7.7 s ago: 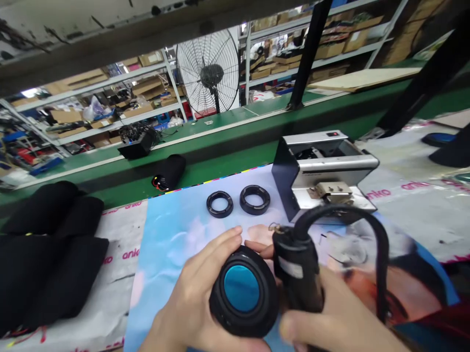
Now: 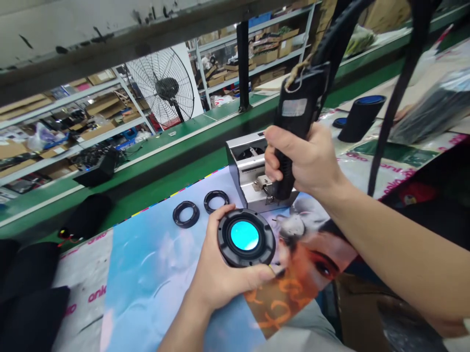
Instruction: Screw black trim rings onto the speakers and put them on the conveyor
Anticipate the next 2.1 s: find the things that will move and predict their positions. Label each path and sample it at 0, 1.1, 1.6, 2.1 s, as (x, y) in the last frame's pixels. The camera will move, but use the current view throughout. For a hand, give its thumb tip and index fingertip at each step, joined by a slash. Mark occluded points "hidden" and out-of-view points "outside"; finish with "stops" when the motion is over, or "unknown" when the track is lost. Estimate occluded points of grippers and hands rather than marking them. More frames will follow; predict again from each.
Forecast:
black speaker with blue disc: (245, 239) (244, 240) (243, 258) (245, 240)
left hand: (274, 271)/(231, 208) (281, 293)/(235, 211) (278, 287)/(257, 246) (277, 281)/(234, 209)

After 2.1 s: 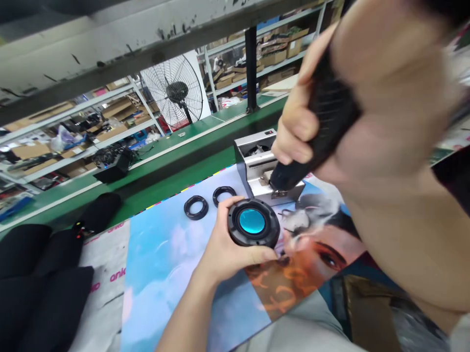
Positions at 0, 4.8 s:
left hand: (280, 257)/(243, 200) (184, 258)/(153, 219)

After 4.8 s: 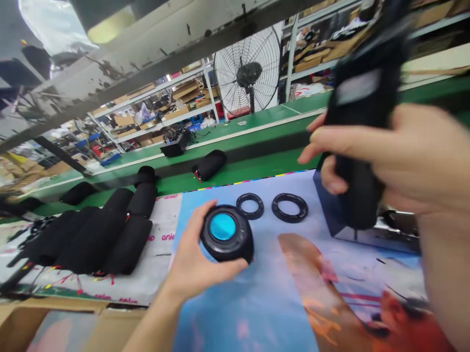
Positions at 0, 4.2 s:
black speaker with blue disc: (226, 235) (240, 251)
left hand: (242, 256)/(215, 202) (244, 297)/(225, 221)

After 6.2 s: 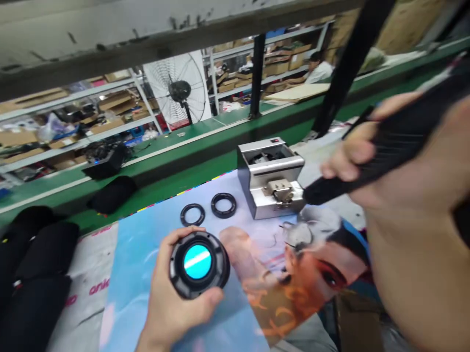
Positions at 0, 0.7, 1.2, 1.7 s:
black speaker with blue disc: (199, 265) (261, 236) stops
black trim ring: (199, 264) (261, 235) stops
left hand: (225, 284)/(190, 231) (295, 259)/(252, 207) (297, 261)/(254, 211) (300, 262)/(252, 210)

